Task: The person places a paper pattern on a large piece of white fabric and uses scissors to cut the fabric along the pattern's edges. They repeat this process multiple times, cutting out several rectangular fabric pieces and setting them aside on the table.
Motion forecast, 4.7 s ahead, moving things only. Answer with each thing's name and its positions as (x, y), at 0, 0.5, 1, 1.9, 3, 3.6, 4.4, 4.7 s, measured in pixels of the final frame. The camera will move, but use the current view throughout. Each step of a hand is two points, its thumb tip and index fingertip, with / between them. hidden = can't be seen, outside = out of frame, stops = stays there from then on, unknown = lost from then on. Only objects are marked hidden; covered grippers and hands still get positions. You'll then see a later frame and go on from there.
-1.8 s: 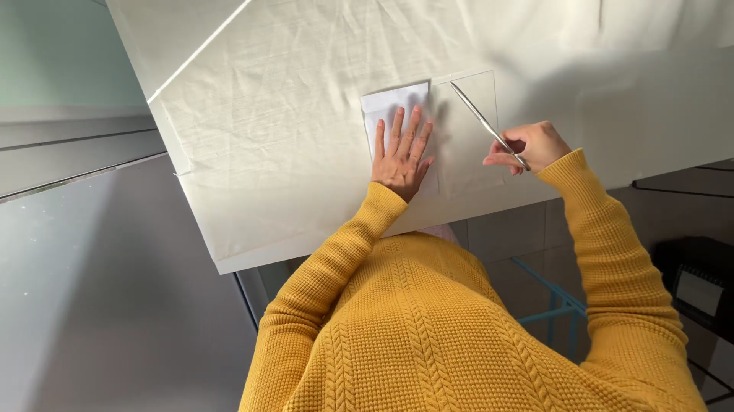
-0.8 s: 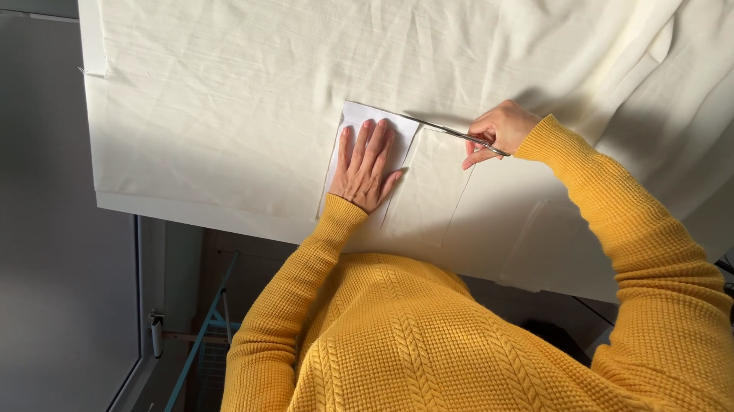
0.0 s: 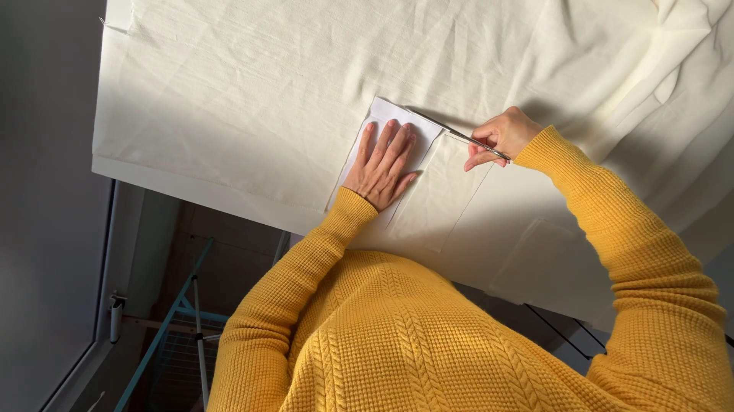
metal scissors: (461, 135) (440, 127) (430, 122) (518, 137) (544, 143) stops
white paper pattern: (388, 158) (388, 158) (388, 158) (364, 148) (458, 153) (472, 166) (511, 200) (511, 200)
rectangular white fabric piece: hidden hidden hidden hidden (397, 157) (412, 151) (417, 163) (403, 138)
left hand: (417, 176)/(411, 134) (415, 176)/(409, 137) (415, 176)/(409, 138) (369, 105)/(378, 64) (453, 105)/(455, 94) (423, 114)/(456, 92) (448, 139)/(459, 138) (439, 105)/(453, 92)
right hand: (468, 166)/(483, 160) (452, 159)/(464, 155) (440, 158)/(454, 150) (492, 168)/(518, 143) (431, 182)/(447, 177) (473, 209)/(475, 203) (445, 183)/(489, 166) (417, 178)/(445, 161)

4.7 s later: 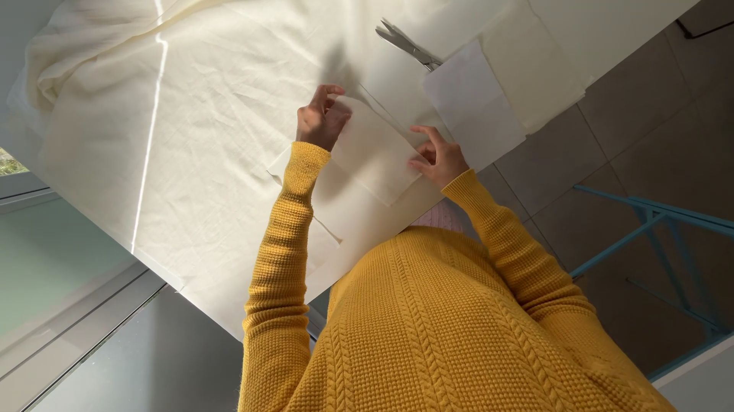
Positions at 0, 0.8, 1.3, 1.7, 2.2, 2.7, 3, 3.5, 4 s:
rectangular white fabric piece: (373, 149) (380, 143) (383, 144) (432, 107) (509, 83) (514, 83) (521, 86) (493, 71) (500, 60)
left hand: (351, 114)/(346, 96) (345, 105)/(347, 100) (356, 113)/(341, 100) (398, 77)/(386, 57) (489, 34)/(493, 2) (485, 37)/(492, 6) (494, 29)/outside (539, 103)/(555, 84) (547, 97)/(546, 87)
right hand: (408, 164)/(413, 127) (419, 159)/(429, 133) (417, 161)/(429, 131) (473, 134)/(486, 132) (550, 101)/(553, 102) (546, 106)/(561, 107) (545, 103)/(574, 98) (543, 100)/(570, 98) (542, 103)/(569, 86)

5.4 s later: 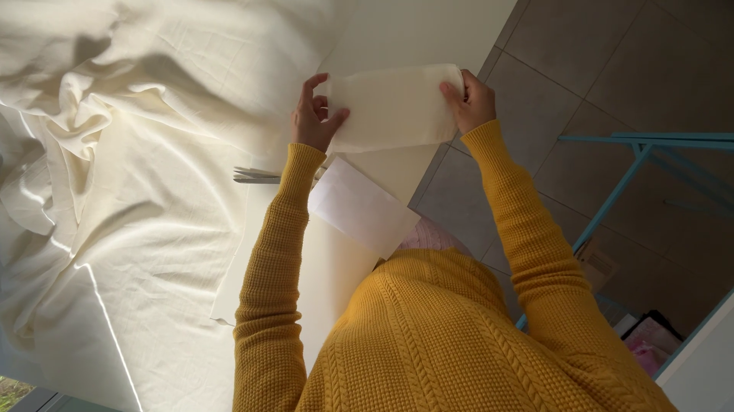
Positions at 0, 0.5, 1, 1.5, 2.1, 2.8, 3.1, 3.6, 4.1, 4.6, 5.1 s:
metal scissors: (264, 176) (264, 176) (264, 176) (264, 176) (264, 176) (264, 176) (264, 176) (264, 176) (264, 176) (251, 231) (285, 194)
white paper pattern: (361, 207) (361, 207) (361, 207) (361, 207) (353, 162) (85, 220) (110, 116) (139, 283) (238, 328) (192, 333) (195, 326)
large white fabric: (138, 217) (138, 217) (138, 217) (138, 217) (138, 217) (123, 238) (107, 223) (77, 271) (52, 322) outside outside
rectangular white fabric piece: (392, 109) (387, 106) outside outside hidden hidden hidden hidden hidden hidden hidden
left hand: (347, 114)/(328, 77) (345, 107)/(319, 74) outside outside (212, 303)/(194, 297) (169, 359)/(133, 350) (176, 328)/(131, 317) (59, 291)/(39, 270) (56, 292)/(11, 290) (228, 318)/(233, 328) (231, 312)/(234, 320)
right hand: (439, 81)/(444, 80) (422, 92)/(442, 59) outside (458, 53)/(481, 22) (363, 111)/(363, 99) (70, 155)/(63, 131) (78, 27)/outside (149, 215)/(157, 236) (233, 273)/(249, 269) (208, 249)/(204, 243) (285, 223)/(291, 217)

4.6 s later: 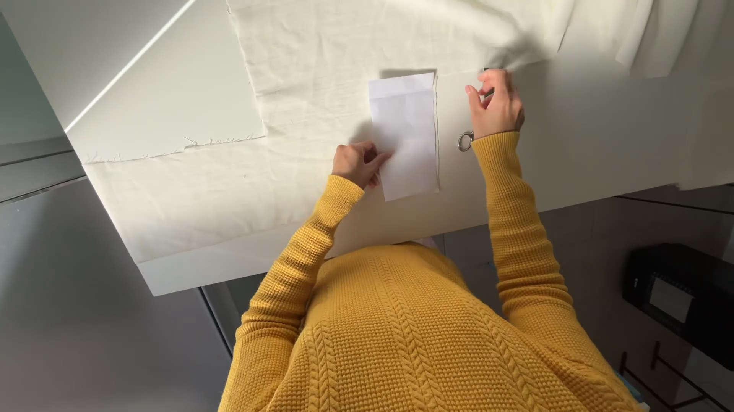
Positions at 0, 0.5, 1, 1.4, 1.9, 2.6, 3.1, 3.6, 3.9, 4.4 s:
metal scissors: (482, 109) (487, 111) (493, 133) (494, 129) (462, 210) (426, 215) (425, 214) (424, 202) (423, 198) (421, 183)
white paper pattern: (405, 135) (409, 133) (411, 134) (411, 135) (446, 124) stops
left hand: (390, 155)/(377, 166) (389, 153)/(378, 162) (390, 156)/(375, 167) (390, 157)/(374, 167) (367, 177)/(365, 171) (385, 196)/(391, 175) stops
right hand: (469, 89)/(483, 81) (486, 128)/(502, 127) (493, 159)/(511, 150) (495, 159)/(512, 148) (468, 233)/(453, 214) (413, 240)/(420, 240) (411, 237)/(422, 241) (410, 224)/(420, 229) (409, 222)/(419, 228) (407, 209)/(417, 213)

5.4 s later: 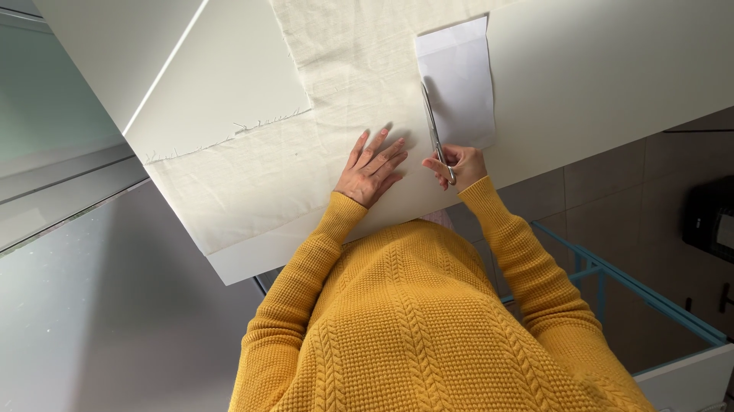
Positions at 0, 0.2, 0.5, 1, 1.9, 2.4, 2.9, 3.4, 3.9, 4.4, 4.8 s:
metal scissors: (437, 135) (435, 126) (434, 123) (433, 111) (433, 114) (574, 73) (594, 25) (586, 25) (572, 27) (559, 28) (542, 32)
left hand: (399, 177)/(406, 152) (399, 178)/(407, 152) (400, 178)/(406, 153) (401, 178)/(408, 153) (401, 180)/(408, 160) (505, 116)/(487, 81) (533, 95)/(513, 58) (539, 93)/(514, 57) (543, 93)/(507, 60) stops
right hand: (423, 162)/(433, 168) (420, 151)/(431, 158) (419, 148)/(431, 156) (417, 135)/(429, 145) (421, 137)/(441, 149) (577, 96)/(587, 93) (605, 58)/(623, 35) (608, 57)/(621, 31) (592, 57)/(604, 34) (578, 58)/(587, 36) (566, 59)/(573, 38)

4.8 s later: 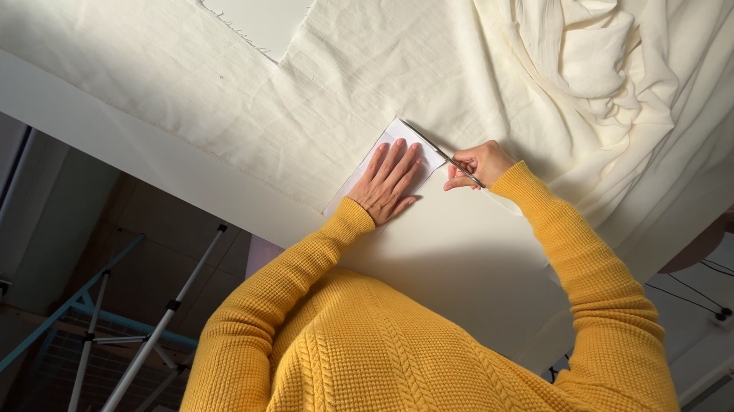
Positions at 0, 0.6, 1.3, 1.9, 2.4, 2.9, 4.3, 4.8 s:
metal scissors: (447, 158) (443, 151) (461, 159) (428, 104) (416, 105) (417, 115) (361, 51) (363, 51)
white paper pattern: (389, 172) (389, 172) (389, 172) (380, 174) (379, 176) (378, 183) (303, 117) (306, 110)
left hand: (419, 200)/(418, 155) (421, 200)/(420, 156) (383, 120)/(374, 92) (388, 122)/(386, 93) (389, 123)/(387, 115) (397, 132)/(395, 95) (284, 163)/(255, 158) (322, 147)/(330, 120)
right hand: (446, 190)/(458, 180) (441, 182)/(452, 172) (445, 187)/(452, 181) (411, 130)/(426, 114) (409, 129)/(420, 112) (414, 138)/(426, 125) (349, 72)/(362, 63) (350, 73)/(363, 62)

